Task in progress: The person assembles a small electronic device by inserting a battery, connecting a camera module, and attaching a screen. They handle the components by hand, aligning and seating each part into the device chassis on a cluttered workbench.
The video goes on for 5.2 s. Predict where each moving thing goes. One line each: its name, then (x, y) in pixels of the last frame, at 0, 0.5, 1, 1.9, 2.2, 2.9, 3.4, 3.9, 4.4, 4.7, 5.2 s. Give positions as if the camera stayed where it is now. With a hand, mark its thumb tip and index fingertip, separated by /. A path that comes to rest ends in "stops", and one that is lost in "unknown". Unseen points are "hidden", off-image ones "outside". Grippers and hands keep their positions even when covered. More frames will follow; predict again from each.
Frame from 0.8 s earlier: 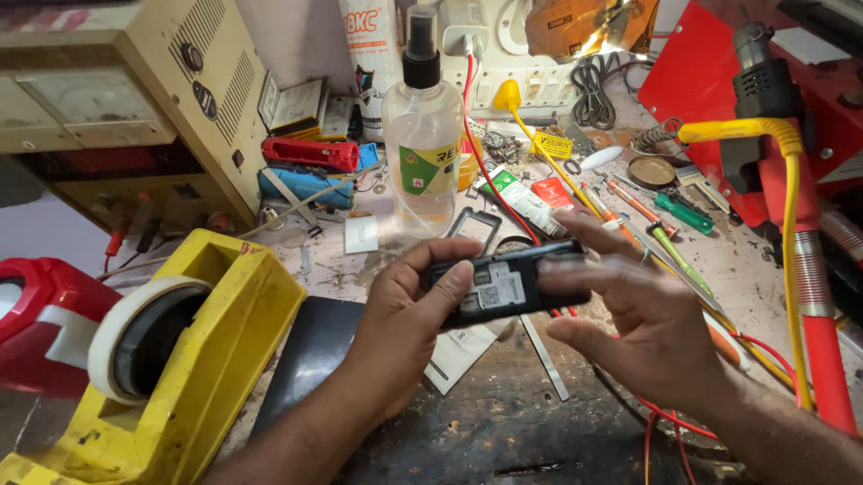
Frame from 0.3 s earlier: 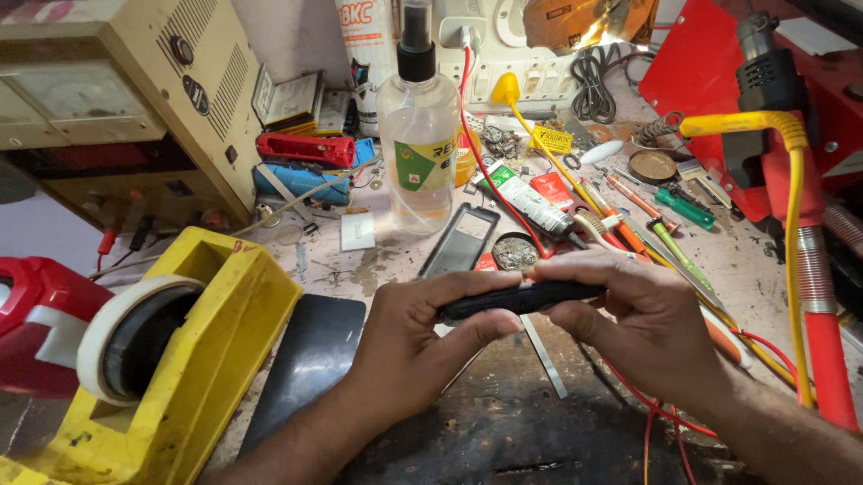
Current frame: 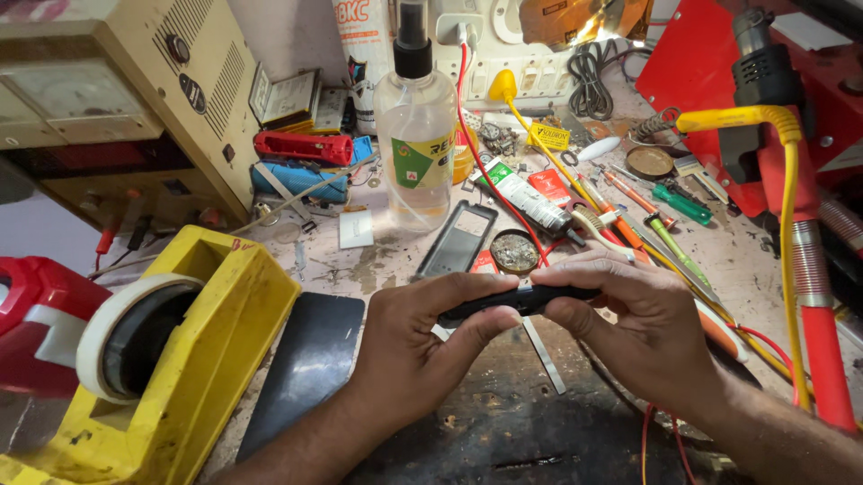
black mobile phone with open back: (519, 300) (521, 292) (524, 278) (529, 284) (524, 301) (496, 316) (490, 370) (479, 373) (485, 368) (495, 365) (477, 299)
lime green precision screwdriver: (673, 249) (673, 249) (673, 249) (673, 249) (673, 249) (673, 249) (673, 249) (673, 249) (673, 249) (632, 270) (574, 300)
left hand: (509, 320)/(507, 283) (502, 322)/(502, 279) (499, 305)/(507, 258) (514, 315)/(513, 263) (520, 328)/(520, 276) (478, 285)/(480, 293) (479, 336)/(471, 330) (471, 420)/(475, 333) (473, 419)/(454, 343) (491, 413)/(461, 332) (495, 299)/(488, 275)
right hand: (551, 311)/(542, 277) (575, 302)/(558, 265) (545, 299)/(531, 257) (589, 293)/(587, 242) (545, 313)/(541, 282) (560, 295)/(574, 273) (622, 286)/(631, 273) (693, 237)/(695, 224) (668, 254)/(670, 221) (657, 220)/(635, 184) (556, 312)/(556, 293)

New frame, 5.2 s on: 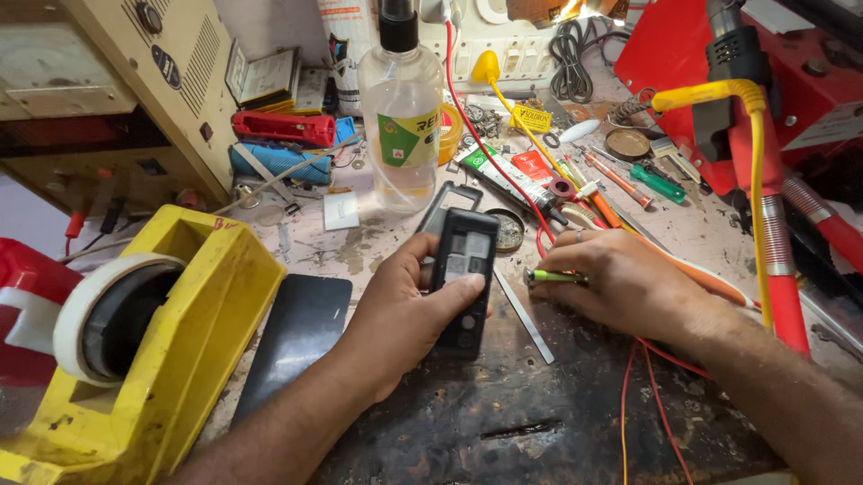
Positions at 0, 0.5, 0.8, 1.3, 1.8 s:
black mobile phone with open back: (462, 280) (451, 299) (463, 324) (468, 339) (469, 341)
lime green precision screwdriver: (557, 276) (568, 264) (581, 253) (600, 237) (586, 252)
left hand: (480, 279)/(473, 257) (468, 259)/(453, 250) (473, 279)/(457, 258) (478, 295)/(481, 266) (482, 297)/(481, 272)
right hand: (538, 292)/(538, 274) (552, 278)/(555, 260) (558, 269)/(557, 260) (587, 255)/(589, 238) (557, 272)/(573, 270)

